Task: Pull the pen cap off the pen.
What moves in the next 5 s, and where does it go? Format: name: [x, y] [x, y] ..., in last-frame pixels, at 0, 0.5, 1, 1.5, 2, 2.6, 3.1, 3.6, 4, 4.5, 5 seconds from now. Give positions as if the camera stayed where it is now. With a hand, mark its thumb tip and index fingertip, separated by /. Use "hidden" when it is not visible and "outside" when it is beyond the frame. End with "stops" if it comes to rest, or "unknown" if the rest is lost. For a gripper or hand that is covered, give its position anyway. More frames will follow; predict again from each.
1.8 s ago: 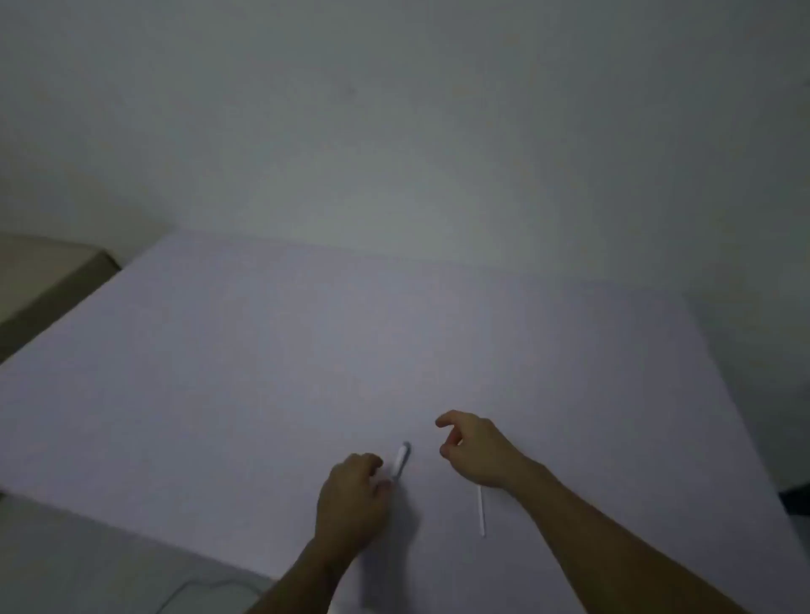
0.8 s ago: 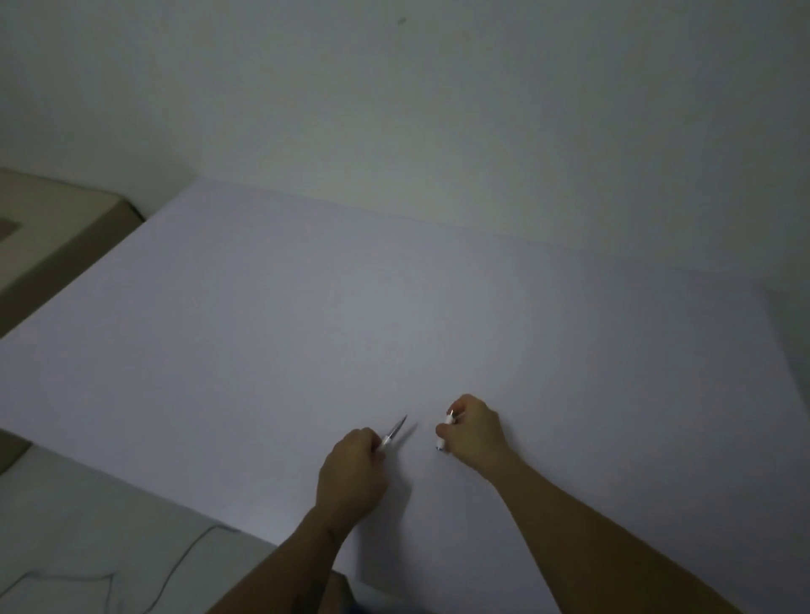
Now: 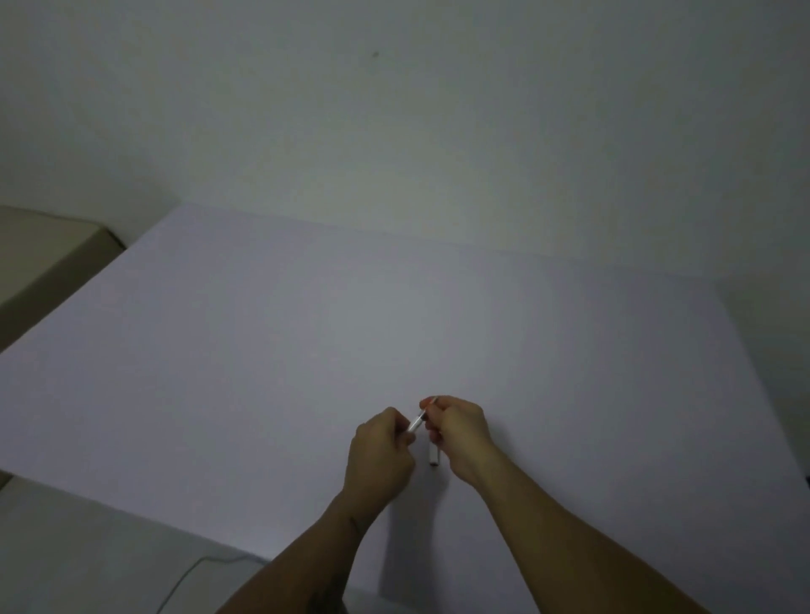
white pen barrel: [413, 428] [438, 428] [447, 440] [445, 440] [444, 436] [448, 435] [444, 438] [440, 443] [441, 441] [440, 436] [429, 437]
metal pen tip section: [425, 411] [457, 410] [468, 423] [464, 425] [464, 421] [468, 418] [466, 423] [462, 426] [463, 425] [462, 421] [464, 408]
left hand: [404, 435]/[407, 437] [431, 433]/[433, 439] [440, 444]/[442, 450] [438, 446]/[437, 448] [437, 442]/[437, 447] [440, 441]/[442, 444] [435, 443]/[436, 448] [431, 448]/[433, 452] [432, 446]/[434, 451] [431, 442]/[432, 445] [421, 441]/[422, 446]
right hand: [430, 415]/[417, 411] [448, 413]/[440, 412] [461, 424]/[449, 421] [461, 430]/[448, 420] [461, 426]/[447, 417] [463, 423]/[448, 414] [461, 429]/[447, 420] [462, 433]/[446, 422] [461, 432]/[446, 421] [451, 420]/[444, 423] [462, 409]/[450, 400]

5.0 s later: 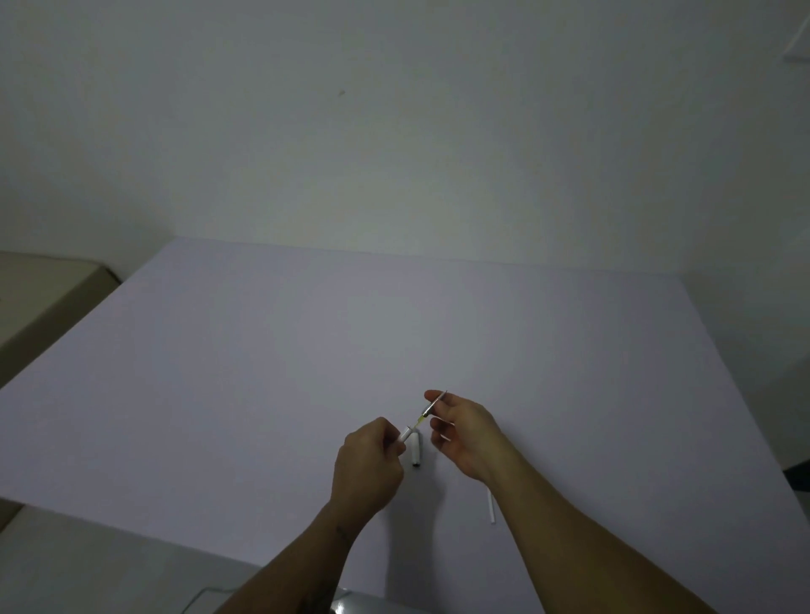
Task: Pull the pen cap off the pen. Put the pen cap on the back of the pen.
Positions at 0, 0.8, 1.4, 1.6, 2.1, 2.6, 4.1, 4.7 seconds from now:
white pen barrel: [405, 436] [400, 447] [421, 473] [423, 475] [426, 465] [430, 460] [400, 456] [399, 449]
metal pen tip section: [433, 404] [427, 430] [452, 417] [452, 422] [451, 436] [451, 436] hidden [423, 412]
clear refill with dark ink: [418, 423] [429, 444] [436, 459] [434, 457] [437, 478] stops
white pen refill: [491, 505] [491, 505] [491, 505] [491, 505] [491, 505] [468, 436] [411, 439] [410, 430]
left hand: [397, 440]/[398, 444] [399, 452]/[397, 452] [419, 479]/[419, 474] [421, 475]/[420, 473] [423, 467]/[423, 470] [426, 456]/[428, 465] [397, 466]/[398, 464] [394, 462]/[396, 458]
right hand: [435, 407]/[423, 399] [430, 432]/[423, 435] [456, 430]/[455, 428] [457, 432]/[460, 424] [484, 456]/[497, 458] [483, 417]/[488, 433] [446, 431]/[455, 435] [437, 408]/[427, 409]

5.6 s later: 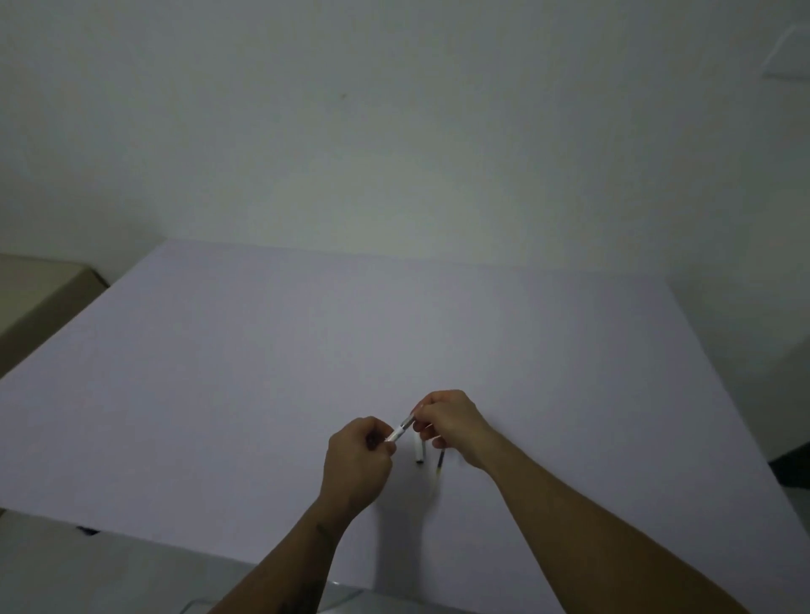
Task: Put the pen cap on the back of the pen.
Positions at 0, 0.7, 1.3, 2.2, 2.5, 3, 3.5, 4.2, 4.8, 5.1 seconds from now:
white pen barrel: [394, 437] [345, 440] [343, 431] [338, 425] [337, 427] [335, 424] [335, 424] [342, 424] [357, 418] [362, 409]
metal pen tip section: [409, 420] [361, 432] [362, 425] [359, 421] [357, 423] [354, 421] [348, 422] [355, 424] [370, 417] [378, 406]
left hand: [389, 445]/[395, 440] [339, 444]/[344, 439] [336, 432]/[342, 429] [331, 426]/[336, 422] [326, 428]/[333, 424] [325, 427]/[332, 422] [323, 426]/[332, 422] [329, 424]/[337, 419] [345, 419]/[353, 415] [351, 410]/[358, 405]
right hand: [424, 418]/[412, 420] [371, 407]/[372, 444] [370, 428]/[361, 422] [363, 428]/[355, 422] [356, 428]/[355, 424] [355, 427]/[359, 415] [355, 420]/[357, 423] [362, 423]/[361, 424] [379, 417]/[378, 417] [377, 410]/[380, 408]

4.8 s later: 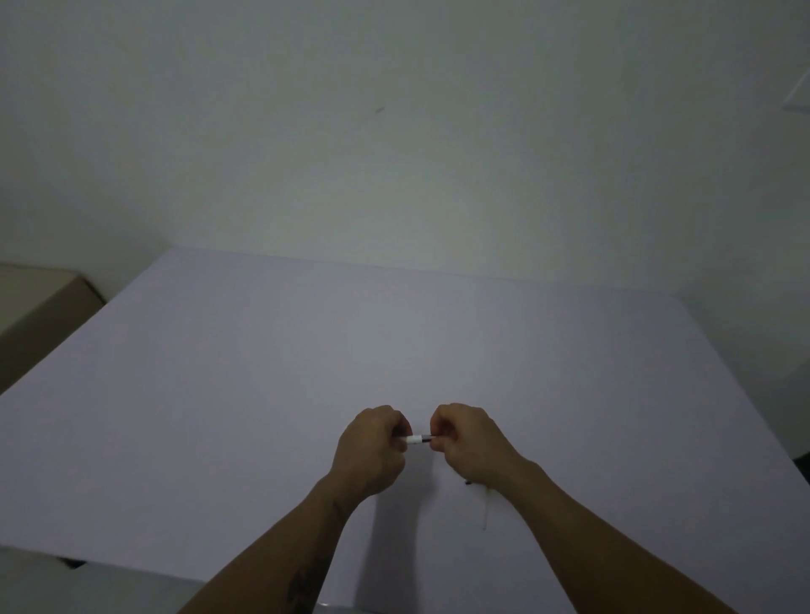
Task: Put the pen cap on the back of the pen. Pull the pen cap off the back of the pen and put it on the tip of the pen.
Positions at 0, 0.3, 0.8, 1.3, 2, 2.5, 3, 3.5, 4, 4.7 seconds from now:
white pen barrel: [413, 439] [416, 429] [427, 437] [420, 472] [426, 452] [437, 418] [455, 438] [462, 440] [446, 457] [440, 474]
white pen cap: [468, 481] [468, 481] [468, 481] [458, 452] [449, 417] [448, 396] [466, 410] [465, 409] [447, 430] [441, 448]
metal pen tip section: [429, 438] [434, 427] [448, 430] [435, 458] [437, 440] hidden hidden hidden hidden hidden
left hand: [400, 440]/[408, 436] [405, 430]/[412, 425] [417, 437]/[423, 432] [411, 475]/[416, 473] [416, 457]/[422, 455] [431, 425]/[432, 421] [457, 447]/[452, 448] [459, 445]/[462, 452] [449, 463]/[444, 466] [441, 476]/[436, 486]
right hand: [436, 438]/[435, 438] [433, 430]/[435, 428] [454, 418]/[452, 426] [460, 459]/[466, 446] [460, 412]/[453, 406] [457, 397]/[454, 386] [474, 417]/[465, 411] [473, 415]/[466, 397] [497, 440]/[477, 419] [506, 472]/[497, 446]

